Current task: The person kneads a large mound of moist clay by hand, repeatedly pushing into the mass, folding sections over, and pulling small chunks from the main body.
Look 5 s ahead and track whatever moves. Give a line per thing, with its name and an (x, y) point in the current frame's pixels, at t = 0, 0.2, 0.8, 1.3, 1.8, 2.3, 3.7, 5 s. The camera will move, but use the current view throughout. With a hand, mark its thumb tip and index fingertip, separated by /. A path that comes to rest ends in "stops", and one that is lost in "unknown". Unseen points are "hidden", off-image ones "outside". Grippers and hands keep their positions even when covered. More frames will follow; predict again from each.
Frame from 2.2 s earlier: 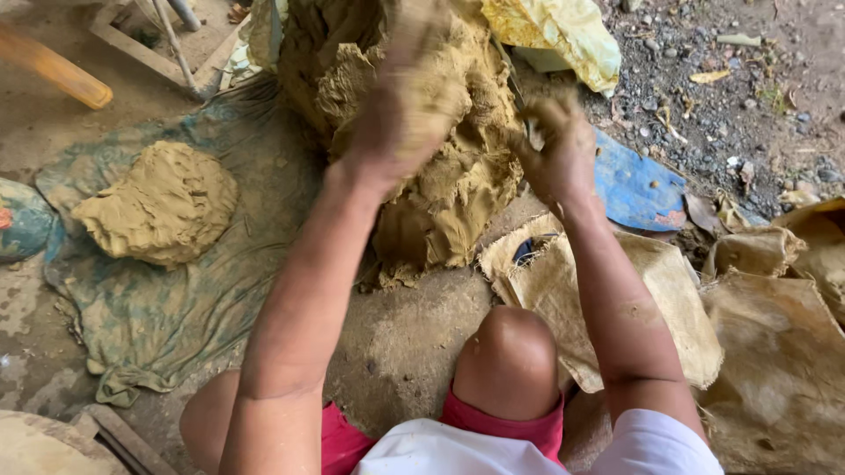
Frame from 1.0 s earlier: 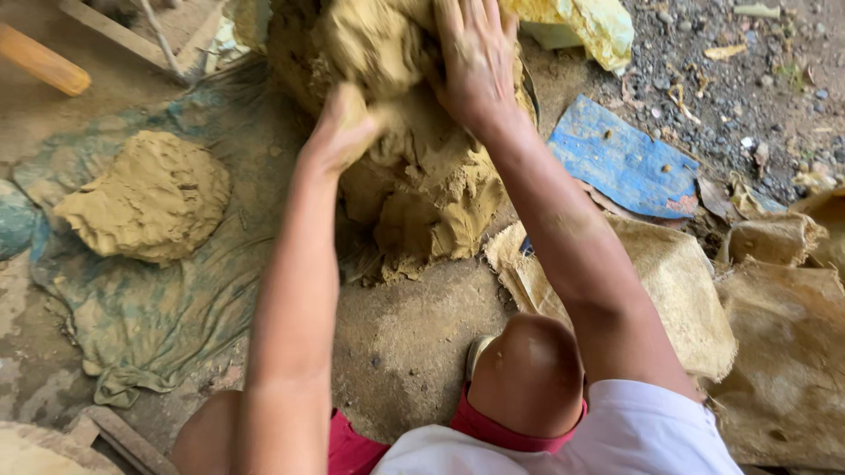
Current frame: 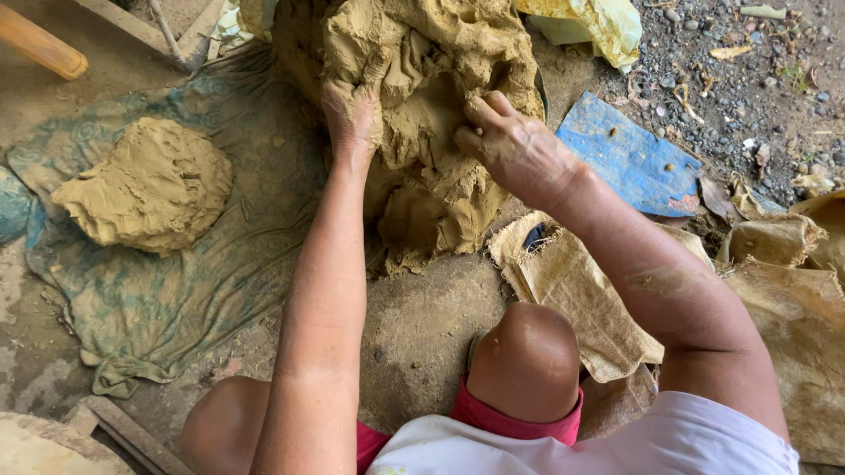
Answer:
large lump of moist ochre clay: (422, 69) (425, 65) (424, 69) (426, 75) (427, 67) (428, 107) (414, 68) (418, 65)
left hand: (379, 69)/(359, 70) (382, 66)/(361, 59) (374, 66)/(358, 57) (378, 64)/(363, 56) (365, 81)/(353, 51) (372, 155)/(395, 108) (385, 95)/(371, 80) (356, 64)/(353, 84)
right hand: (494, 149)/(461, 137) (496, 164)/(493, 172) (481, 143)/(452, 127) (561, 184)/(558, 185) (660, 125)/(671, 105) (433, 158)/(441, 33) (446, 67)/(441, 21) (457, 60)/(434, 49)

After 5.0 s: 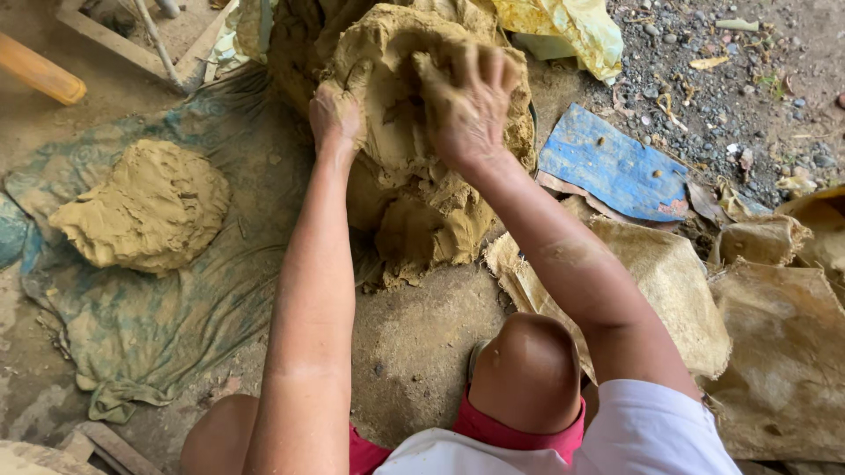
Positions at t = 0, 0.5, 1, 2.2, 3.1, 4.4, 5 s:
large lump of moist ochre clay: (412, 82) (407, 80) (425, 91) (419, 90) (415, 127) (411, 84) (418, 79)
left hand: (352, 82)/(349, 101) (369, 70)/(355, 83) (372, 70)/(363, 99) (361, 72)/(356, 101) (414, 158)/(379, 92) (403, 98)/(357, 53) (404, 105)/(345, 53)
right hand: (449, 76)/(428, 67) (422, 82)/(412, 68) (629, 117)/(620, 109) (467, 25)/(465, 18) (420, 152)/(422, 81) (437, 84)/(451, 48) (462, 107)/(453, 8)

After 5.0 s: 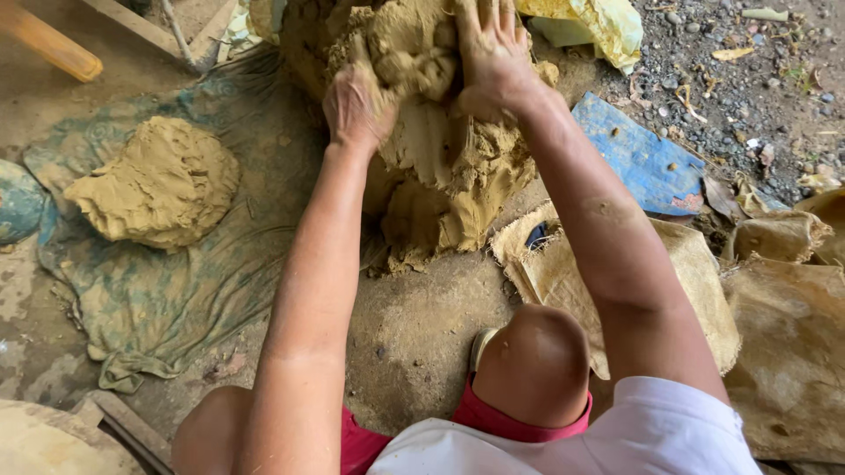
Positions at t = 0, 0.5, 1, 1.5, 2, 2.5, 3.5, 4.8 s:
large lump of moist ochre clay: (422, 59) (419, 53) (431, 62) (427, 61) (436, 79) (439, 82) (432, 76) (419, 70)
left hand: (409, 87)/(349, 33) (396, 79)/(359, 56) (387, 39)/(368, 72) (388, 39)/(361, 60) (383, 45)/(367, 73) (388, 47)/(365, 71) (380, 52)/(357, 83) (380, 66)/(358, 69)
right hand: (467, 88)/outside (472, 19)/(474, 15) (454, 100)/(442, 61) (447, 100)/(439, 65) (527, 64)/(521, 59) (639, 83)/(683, 39) (505, 79)/(550, 34) unknown

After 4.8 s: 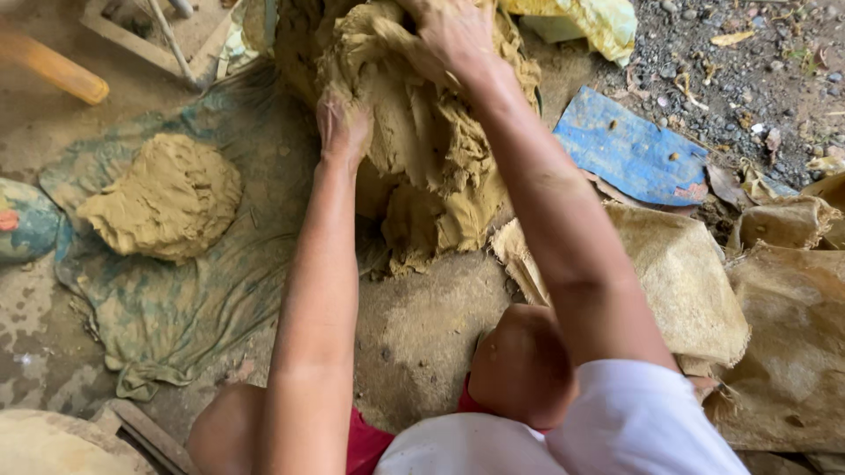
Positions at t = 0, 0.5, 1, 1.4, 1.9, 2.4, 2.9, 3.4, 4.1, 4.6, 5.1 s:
large lump of moist ochre clay: (409, 82) (420, 139) (405, 60) (423, 143) (403, 61) (426, 108) (428, 77) (496, 206) (399, 79) (417, 134) (411, 66)
left hand: (370, 80)/(350, 84) (428, 182)/(364, 116) (382, 82)/(354, 40) (401, 188)/(379, 115) (352, 82)/(360, 80) (384, 142)/(354, 99) (396, 118)/(351, 81) (454, 233)/(425, 223) (294, 69)/(250, 48) (392, 172)/(390, 101) (337, 37)/(355, 59)

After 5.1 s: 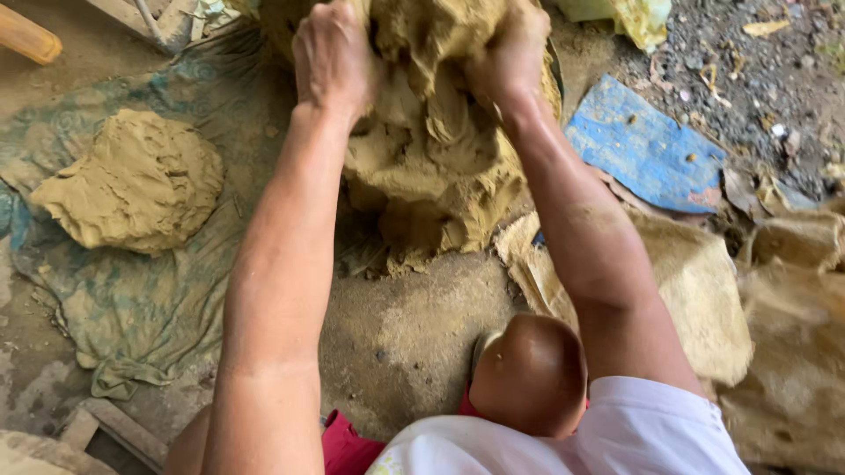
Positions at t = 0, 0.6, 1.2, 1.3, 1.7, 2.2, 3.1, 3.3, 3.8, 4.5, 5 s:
large lump of moist ochre clay: (425, 53) (428, 133) (420, 36) (435, 40) (428, 48) (427, 51) (434, 59) (433, 52) (414, 139) (406, 30) (411, 104)
left hand: (337, 12)/(358, 39) (402, 162)/(382, 87) (357, 48)/(351, 21) (383, 53)/(352, 18) (346, 31)/(350, 44) (364, 34)/(350, 38) (391, 18)/(346, 12) (393, 35)/outside (435, 204)/(324, 116) (374, 49)/outside (421, 185)/(345, 58)
right hand: (470, 22)/outside (435, 174)/(472, 96) (452, 63)/outside (476, 75)/outside (475, 123)/(446, 87) (474, 109)/(447, 78) (761, 150)/(730, 145) (714, 146)/(735, 109) (455, 189)/(461, 68) (463, 33)/outside (452, 127)/(463, 36)

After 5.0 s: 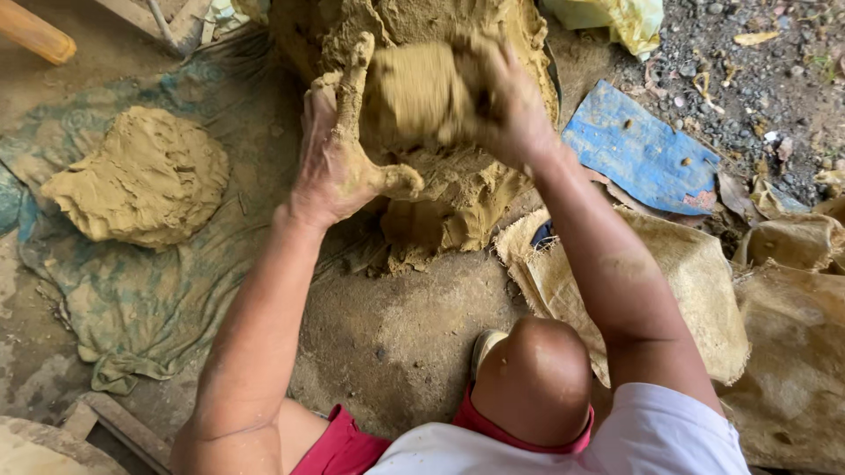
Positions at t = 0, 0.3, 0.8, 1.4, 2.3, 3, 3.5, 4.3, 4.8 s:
large lump of moist ochre clay: (416, 95) (403, 37) (410, 51) (406, 78) (395, 53) (409, 68) (402, 67) (412, 77) (416, 91)
left hand: (425, 172)/(356, 47) (339, 35)/(338, 42) (355, 31)/(339, 43) (378, 107)/(336, 47) (382, 114)/(332, 15) (347, 70)/(335, 54) (381, 41)/(346, 29) (367, 58)/(346, 30) (393, 123)/(344, 49)
right hand: (455, 120)/(466, 32) outside (401, 127)/(412, 76) (435, 66)/(434, 15) (444, 96)/outside (426, 113)/(426, 117) (429, 111)/(414, 131) (606, 113)/(622, 114) (674, 123)/(694, 123)

